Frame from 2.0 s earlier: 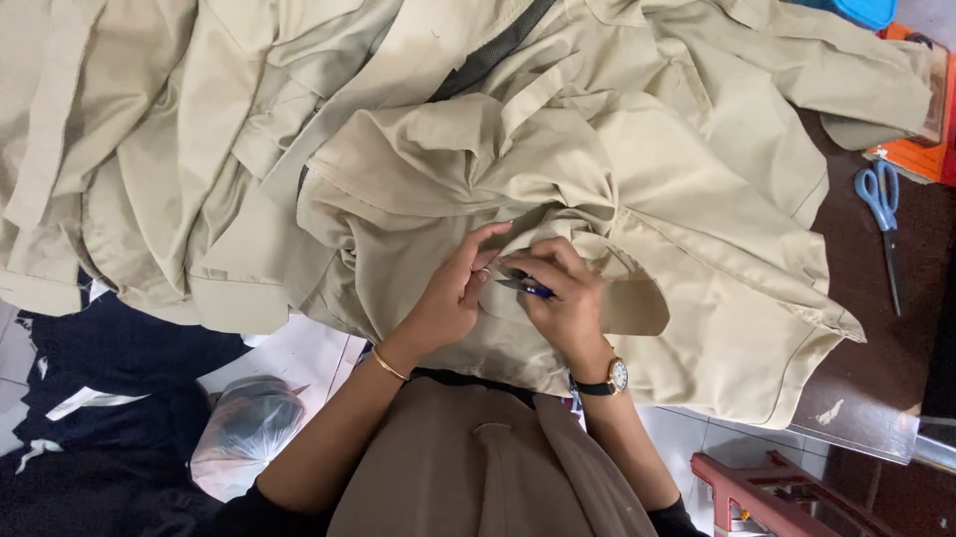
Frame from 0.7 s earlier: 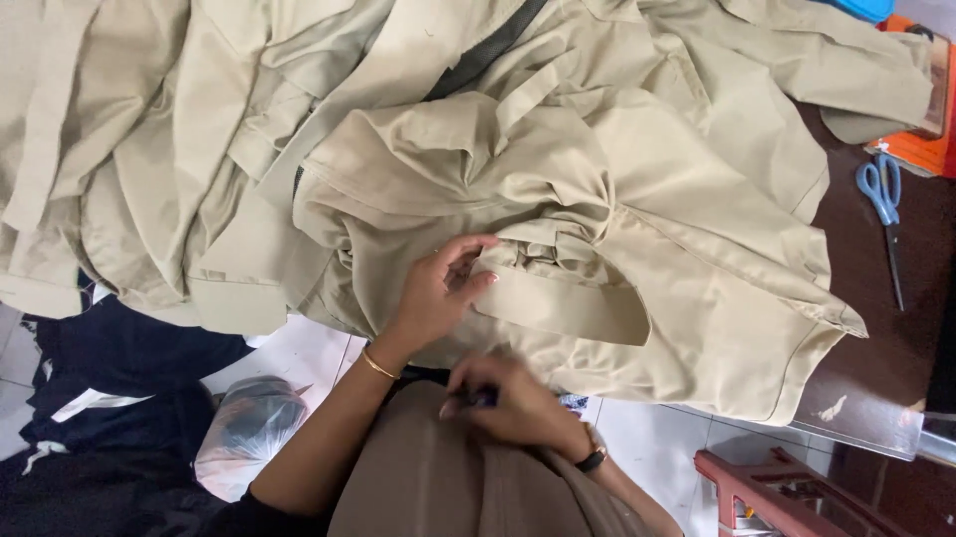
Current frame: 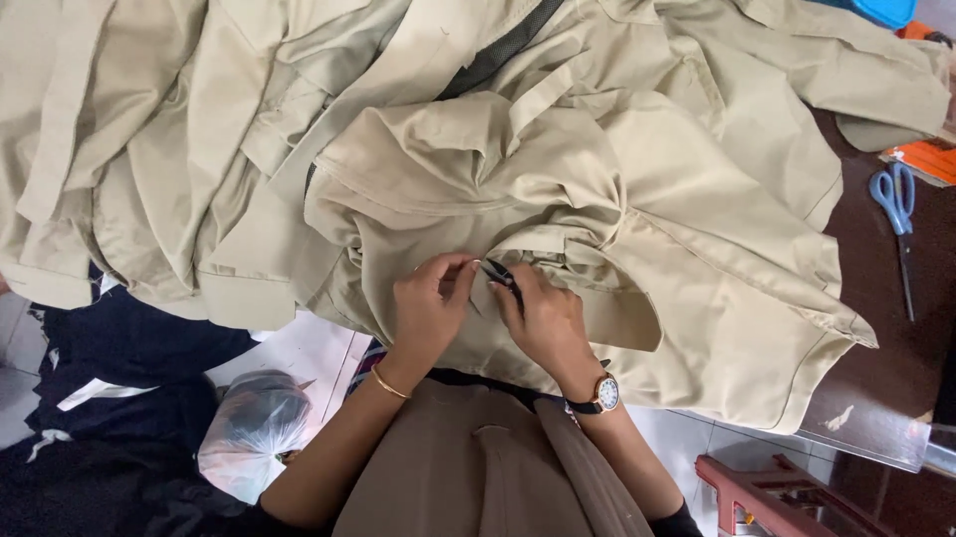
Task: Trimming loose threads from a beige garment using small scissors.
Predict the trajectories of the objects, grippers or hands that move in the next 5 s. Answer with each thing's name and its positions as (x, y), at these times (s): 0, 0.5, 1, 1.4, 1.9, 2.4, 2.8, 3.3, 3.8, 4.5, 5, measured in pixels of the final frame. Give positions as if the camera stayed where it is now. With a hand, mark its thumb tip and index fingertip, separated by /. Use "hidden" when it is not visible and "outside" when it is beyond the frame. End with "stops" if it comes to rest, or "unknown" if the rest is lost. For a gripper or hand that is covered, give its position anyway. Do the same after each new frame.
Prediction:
small dark blue thread snips: (502, 276) (498, 276) (504, 274) (500, 284) (502, 281) (547, 269) (559, 267) (596, 278) (527, 385) (570, 323) (550, 344)
left hand: (474, 262)/(472, 262) (473, 267)/(470, 269) (461, 268)/(466, 276) (466, 265)/(468, 276) (463, 265)/(468, 275) (431, 280)/(443, 296) (422, 342)/(409, 349) (486, 271)/(488, 275) (477, 261)/(482, 262) (494, 326)/(485, 346) (501, 319)/(500, 337)
right hand: (492, 284)/(507, 280) (492, 283)/(505, 275) (495, 277)/(511, 287) (497, 292)/(508, 284) (494, 290)/(506, 285) (535, 274)/(528, 272) (557, 265)/(545, 269) (576, 268)/(561, 290) (497, 391)/(498, 385) (543, 310)/(548, 319) (516, 335)/(533, 307)

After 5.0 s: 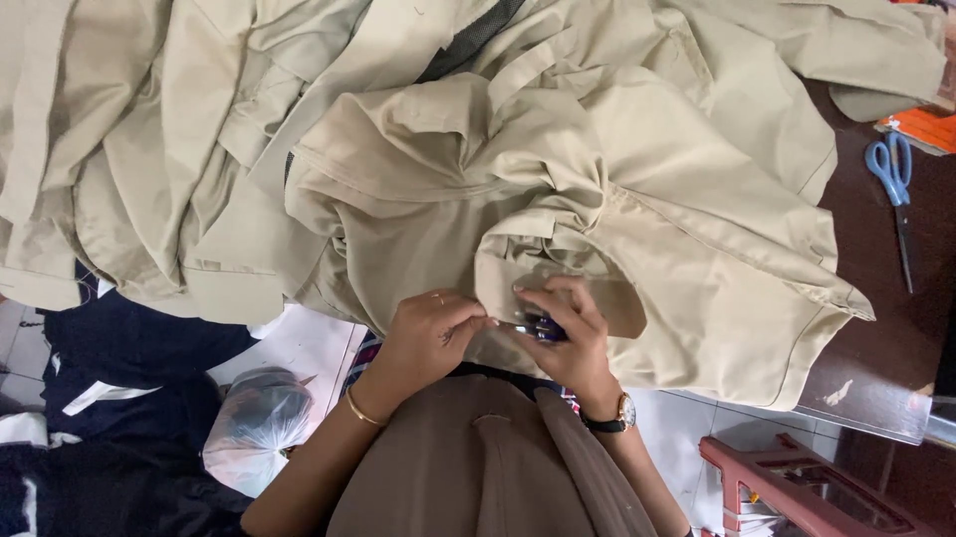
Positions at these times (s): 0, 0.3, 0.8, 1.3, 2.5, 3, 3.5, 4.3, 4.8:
small dark blue thread snips: (538, 328) (589, 307) (635, 273) (606, 290) (608, 273) (611, 275) (588, 286) (579, 261) (578, 260)
left hand: (487, 305)/(486, 323) (527, 273)/(539, 284) (491, 362)/(471, 387) (573, 236)/(580, 229) (516, 240)/(519, 221) (503, 216)/(507, 221) (537, 246)/(519, 234) (546, 266)/(541, 263) (545, 267)/(538, 258)
right hand: (504, 321)/(519, 292) (552, 289)/(558, 286) (611, 262)/(610, 280) (572, 273)/(578, 286) (588, 262)/(583, 276) (589, 265)/(585, 281) (561, 278)/(578, 266) (569, 263)/(579, 261) (569, 266)/(580, 263)

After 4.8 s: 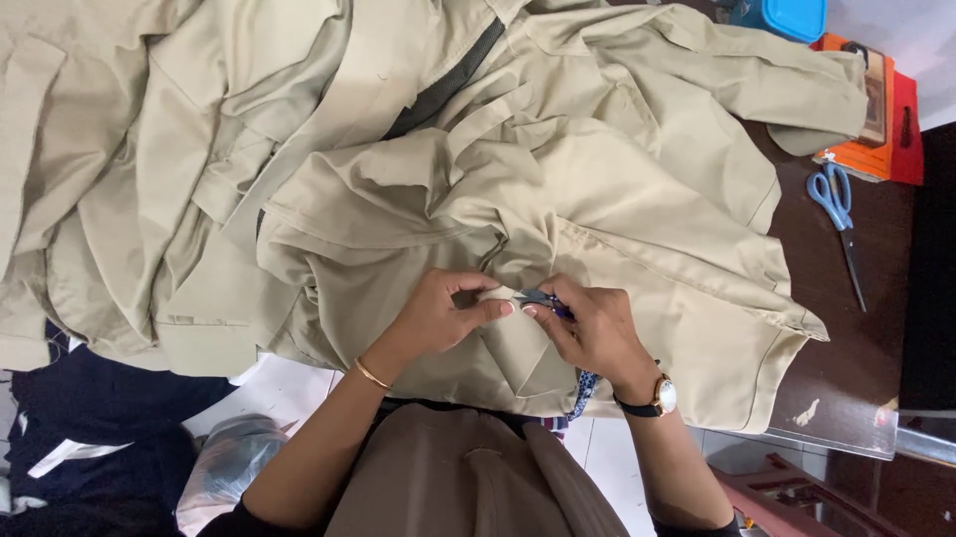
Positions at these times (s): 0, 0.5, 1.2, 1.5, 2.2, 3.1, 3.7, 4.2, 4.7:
small dark blue thread snips: (541, 300) (543, 304) (540, 305) (539, 305) (544, 307) (541, 309) (561, 306) (561, 354) (528, 369)
left hand: (510, 308)/(504, 298) (510, 312)/(507, 304) (510, 314)/(503, 303) (510, 311)/(503, 304) (508, 309)/(503, 309) (503, 308)/(504, 309) (504, 308)/(503, 306) (465, 266)/(471, 271) (509, 332)/(504, 311)
right hand: (533, 306)/(543, 302) (533, 302)/(538, 308) (531, 306)/(536, 305) (531, 309)/(539, 309) (534, 303)/(534, 310) (534, 305)/(532, 310) (543, 309)/(538, 296) (524, 331)/(536, 331) (524, 344)/(520, 341)

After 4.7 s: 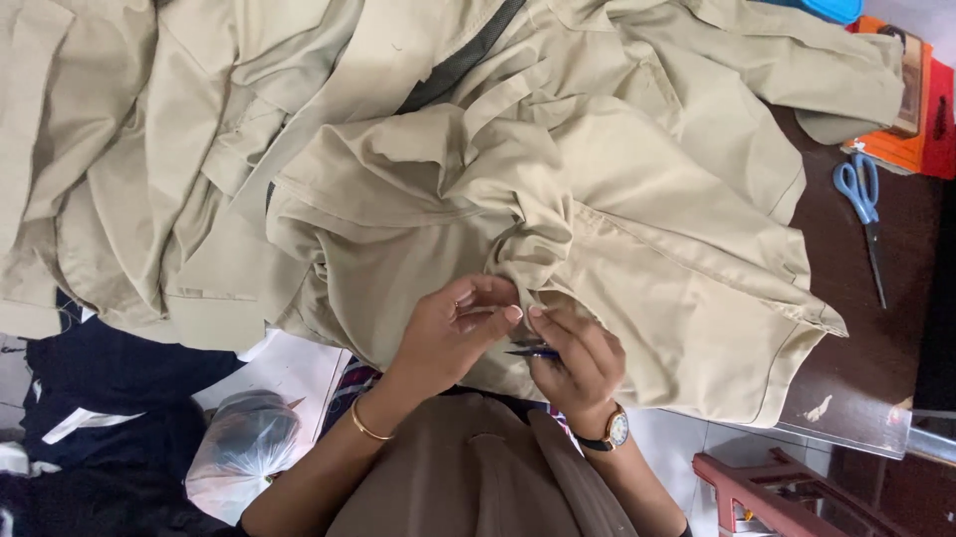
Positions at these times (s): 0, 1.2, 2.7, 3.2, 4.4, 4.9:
small dark blue thread snips: (538, 352) (566, 304) (599, 325) (569, 283) (582, 257) (583, 254)
left hand: (520, 314)/(515, 292) (525, 312)/(538, 296) (437, 263)/(458, 260) (446, 270)/(460, 261) (527, 258)/(524, 257) (542, 259)/(543, 252)
right hand: (535, 327)/(531, 323) (548, 304)/(548, 310) (549, 318)/(564, 329) (536, 268)/(538, 256) (548, 253)/(549, 246) (553, 248)/(553, 248)

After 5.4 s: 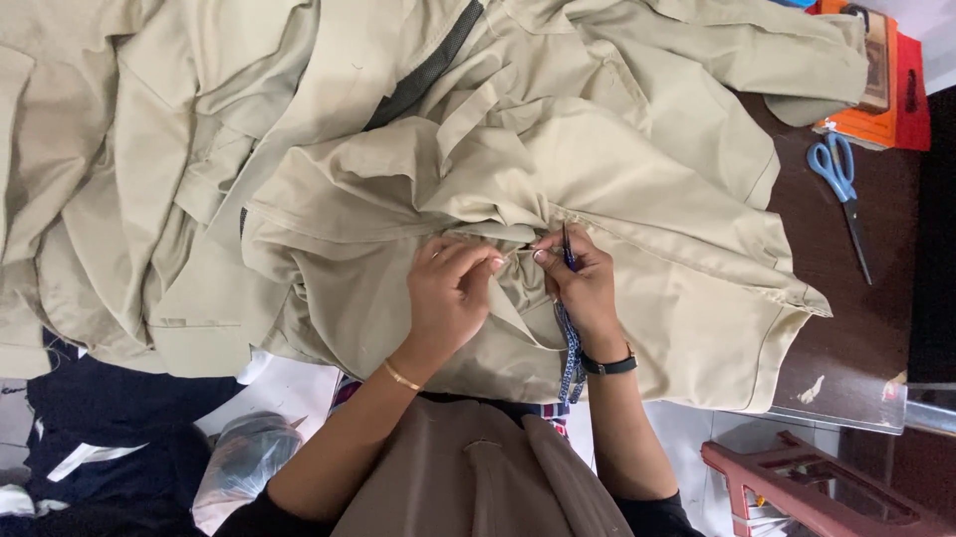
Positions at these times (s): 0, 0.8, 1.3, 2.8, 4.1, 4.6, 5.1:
small dark blue thread snips: (568, 251) (603, 278) (605, 356) (592, 324) (560, 314) (548, 308) (545, 309)
left hand: (500, 257)/(502, 260) (497, 351)/(464, 286) (563, 365)/(550, 282) (533, 291)/(533, 281) (520, 300)/(522, 298) stops
right hand: (536, 250)/(537, 248) (562, 267)/(577, 245) (593, 344)/(585, 337) (565, 298)/(555, 328) (543, 309)/(556, 313) (535, 309)/(551, 309) (535, 306)/(549, 306)

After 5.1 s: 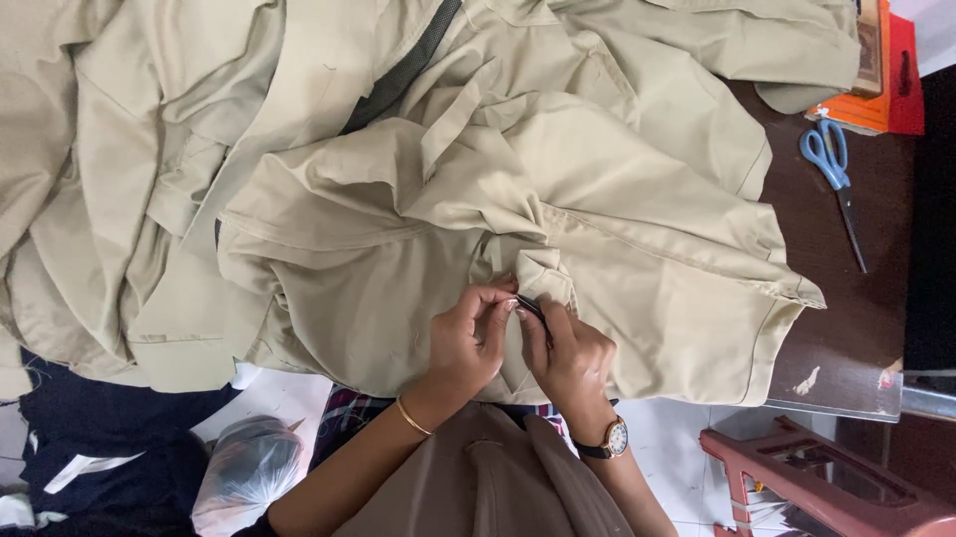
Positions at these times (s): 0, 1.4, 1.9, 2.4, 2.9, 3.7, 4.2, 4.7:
small dark blue thread snips: (533, 312) (578, 308) (582, 312) (580, 314) (574, 313) (534, 305) (532, 311) (587, 318)
left hand: (511, 301)/(512, 301) (513, 290)/(510, 279) (502, 290)/(504, 275) (509, 291)/(511, 282) (492, 307)/(496, 308) (502, 314)/(507, 308) (500, 315)/(505, 311) (485, 348)/(492, 347)
right hand: (523, 309)/(537, 309) (537, 297)/(553, 303) (546, 297)/(559, 314) (544, 298)/(557, 318) (539, 297)/(551, 313) (532, 309)/(545, 304) (525, 313)/(539, 308) (547, 307)/(580, 289)

